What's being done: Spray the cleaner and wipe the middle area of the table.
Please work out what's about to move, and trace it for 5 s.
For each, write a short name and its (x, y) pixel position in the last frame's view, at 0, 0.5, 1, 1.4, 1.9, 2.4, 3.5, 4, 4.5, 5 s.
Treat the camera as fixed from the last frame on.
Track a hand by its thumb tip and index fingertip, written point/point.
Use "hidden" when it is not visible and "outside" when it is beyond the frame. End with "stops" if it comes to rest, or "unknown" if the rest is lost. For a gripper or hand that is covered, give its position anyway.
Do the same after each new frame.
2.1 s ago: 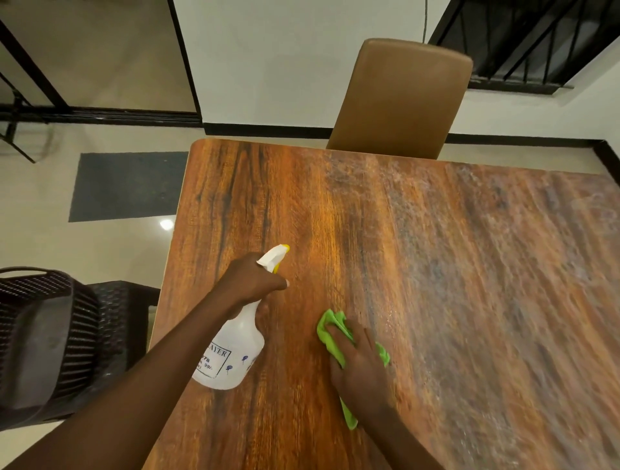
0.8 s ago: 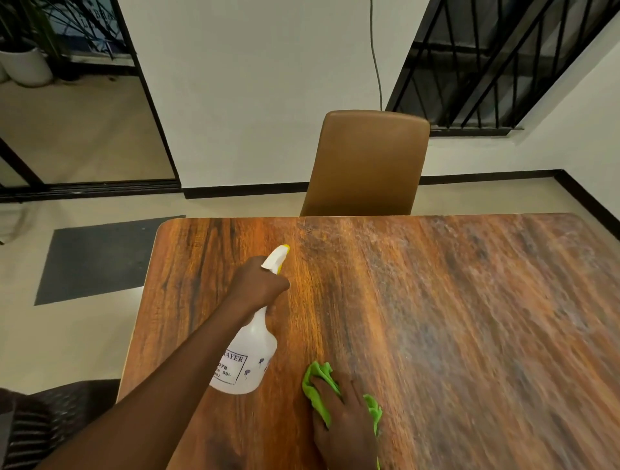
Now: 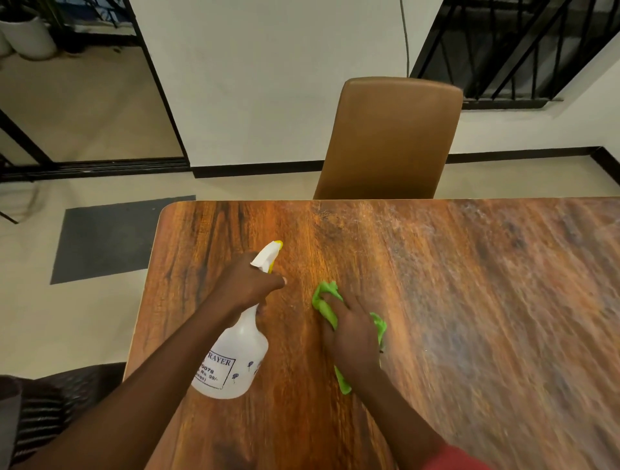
white spray bottle: (239, 339) (227, 331) (213, 337) (211, 322) (209, 329) (213, 331) outside outside outside outside
green cleaning cloth: (344, 326) (316, 289) (320, 273) (319, 240) (314, 220) (309, 222) (431, 307) (550, 468) outside outside
left hand: (285, 279)/(277, 265) (274, 270)/(263, 251) (263, 273)/(252, 264) (262, 257)/(250, 244) (258, 265)/(247, 253) (262, 267)/(250, 252) (315, 405)/(306, 384) outside outside outside
right hand: (324, 316)/(322, 291) (296, 290)/(292, 267) (300, 268)/(302, 242) (302, 226)/(308, 207) (296, 207)/(300, 189) (296, 207)/(297, 194) (429, 276)/(431, 267) (553, 426)/(548, 397) outside outside

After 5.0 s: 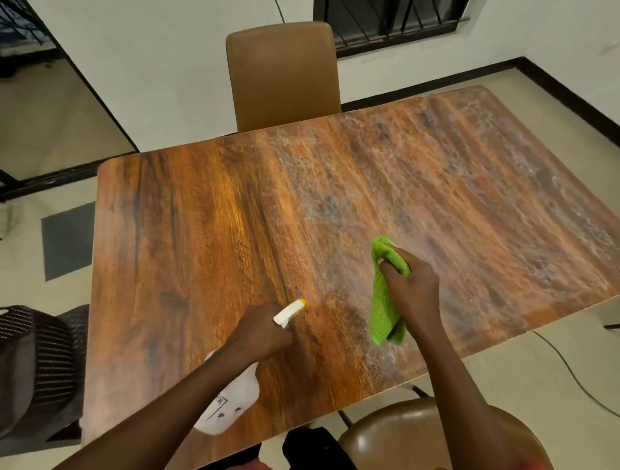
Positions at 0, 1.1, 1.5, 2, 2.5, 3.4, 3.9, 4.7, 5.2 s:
white spray bottle: (236, 386) (245, 332) (238, 333) (224, 326) (214, 328) (205, 330) (201, 326) (198, 321) (193, 308)
green cleaning cloth: (387, 291) (333, 391) (317, 390) (332, 349) (321, 329) (313, 320) (311, 310) (312, 279) (299, 260)
left hand: (287, 334)/(285, 322) (287, 283)/(279, 272) (281, 285)/(275, 272) (267, 278)/(261, 268) (257, 278)/(251, 267) (246, 278)/(236, 260) (241, 272)/(233, 257) (236, 267)/(226, 257) (229, 255)/(220, 243)
right hand: (383, 261)/(386, 243) (321, 437)/(310, 386) (307, 415)/(301, 379) (325, 348)/(321, 322) (314, 324)/(312, 302) (305, 313)/(305, 292) (297, 308)/(295, 282) (303, 274)/(300, 250) (280, 255)/(280, 236)

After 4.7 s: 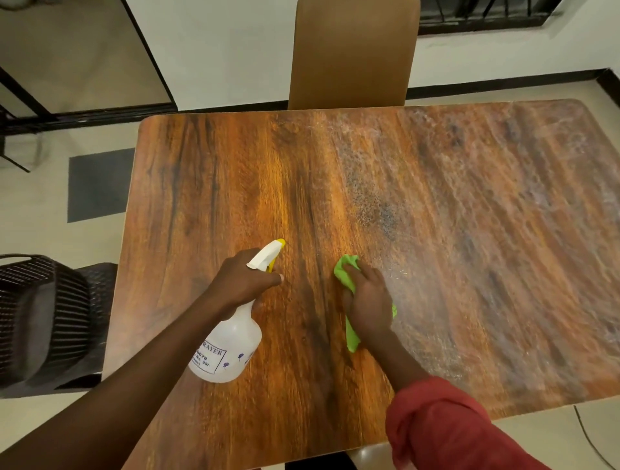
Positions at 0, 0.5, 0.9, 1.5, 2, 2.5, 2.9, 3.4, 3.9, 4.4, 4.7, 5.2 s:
white spray bottle: (234, 329) (230, 311) (220, 289) (213, 268) (231, 261) (249, 251) (255, 233) (273, 219) (266, 176) (248, 209) (234, 204) (224, 193)
green cleaning cloth: (356, 297) (346, 274) (343, 256) (301, 258) (302, 237) (313, 220) (344, 218) (338, 242) (338, 217) (321, 190) (302, 199) (304, 188)
left hand: (283, 274)/(273, 260) (277, 259)/(267, 240) (265, 240)/(257, 228) (257, 224)/(252, 216) (272, 212)/(263, 198) (285, 203)/(275, 193) (289, 189)/(282, 176) (301, 172)/(294, 170) (292, 127)/(283, 116) (276, 163)/(269, 156) (263, 156)/(253, 142) (255, 142)/(241, 131)
right hand: (347, 290)/(347, 262) (326, 263)/(328, 241) (327, 242)/(334, 225) (283, 259)/(281, 235) (280, 244)/(275, 223) (294, 225)/(289, 207) (342, 202)/(341, 185) (325, 236)/(321, 217) (327, 211)/(327, 188) (306, 184)/(302, 168) (284, 202)/(275, 183) (283, 188)/(278, 175)

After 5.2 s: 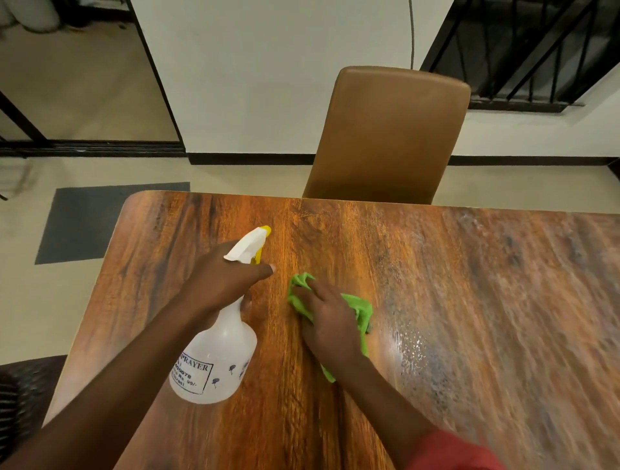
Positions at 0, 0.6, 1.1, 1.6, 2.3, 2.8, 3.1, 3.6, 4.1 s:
white spray bottle: (222, 335) (237, 320) (243, 327) (234, 353) outside outside outside outside outside
green cleaning cloth: (330, 314) (344, 262) (349, 235) (341, 223) (478, 376) outside outside outside outside
left hand: (275, 265)/(257, 238) (292, 252)/(278, 225) (301, 258)/(286, 235) (289, 280)/(277, 256) (344, 440)/(331, 364) outside outside outside outside
right hand: (302, 312)/(297, 289) (329, 252)/(327, 227) (334, 220)/(338, 200) (327, 209)/(323, 197) (493, 327)/(480, 322) outside outside outside outside

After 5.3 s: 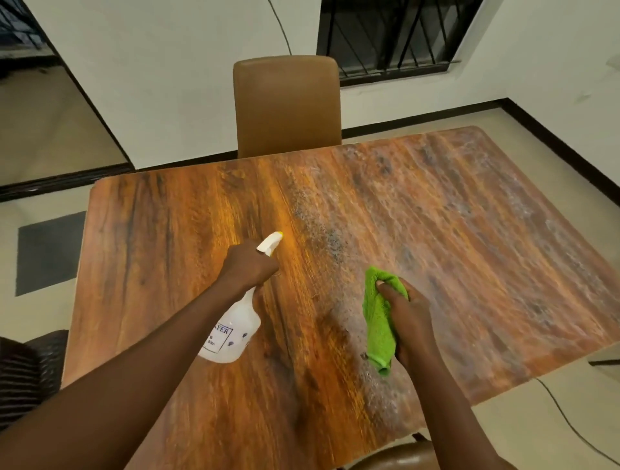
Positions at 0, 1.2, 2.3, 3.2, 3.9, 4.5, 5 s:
white spray bottle: (237, 314) (254, 356) (240, 377) (246, 368) (238, 356) (222, 350) (205, 354)
green cleaning cloth: (381, 318) (349, 450) (358, 408) (353, 401) (364, 361) (360, 338) (343, 382)
left hand: (273, 263)/(267, 259) (308, 313)/(294, 305) (297, 331)/(285, 322) (298, 321)/(291, 299) (289, 307)/(281, 285) (268, 298)/(261, 282) (252, 300)/(244, 281)
right hand: (381, 283)/(381, 273) (328, 456)/(321, 419) (341, 394)/(343, 372) (329, 390)/(329, 365) (356, 348)/(359, 324) (350, 325)/(352, 303) (326, 377)/(320, 354)

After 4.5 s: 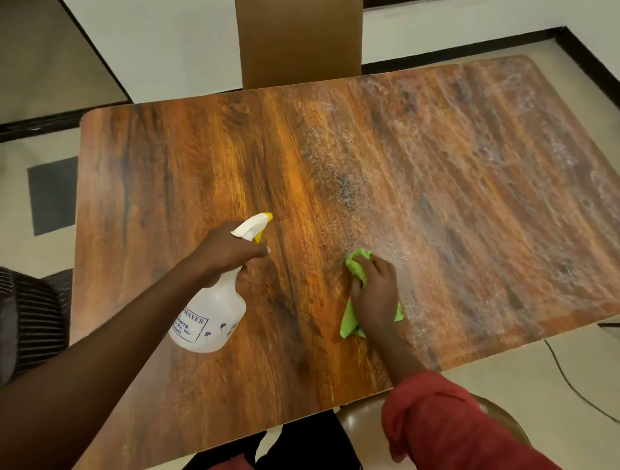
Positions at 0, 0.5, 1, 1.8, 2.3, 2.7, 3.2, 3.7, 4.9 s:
white spray bottle: (218, 299) (200, 302) (179, 297) (190, 301) (220, 285) (224, 271) (199, 268) (197, 256) (222, 244)
green cleaning cloth: (365, 294) (344, 336) (312, 296) (316, 312) (309, 297) (327, 255) (288, 240) (285, 232) (334, 214)
left hand: (267, 249)/(260, 231) (249, 250)/(241, 230) (228, 243)/(219, 226) (237, 249)/(230, 233) (266, 236)/(260, 223) (268, 222)/(259, 212) (238, 216)/(228, 202) (237, 208)/(229, 198) (264, 197)/(257, 185)
right hand: (355, 280)/(359, 258) (327, 330)/(322, 307) (292, 289)/(287, 266) (295, 313)/(286, 292) (288, 300)/(279, 274) (306, 247)/(305, 229) (268, 241)/(263, 218) (259, 235)/(258, 213) (315, 204)/(318, 182)

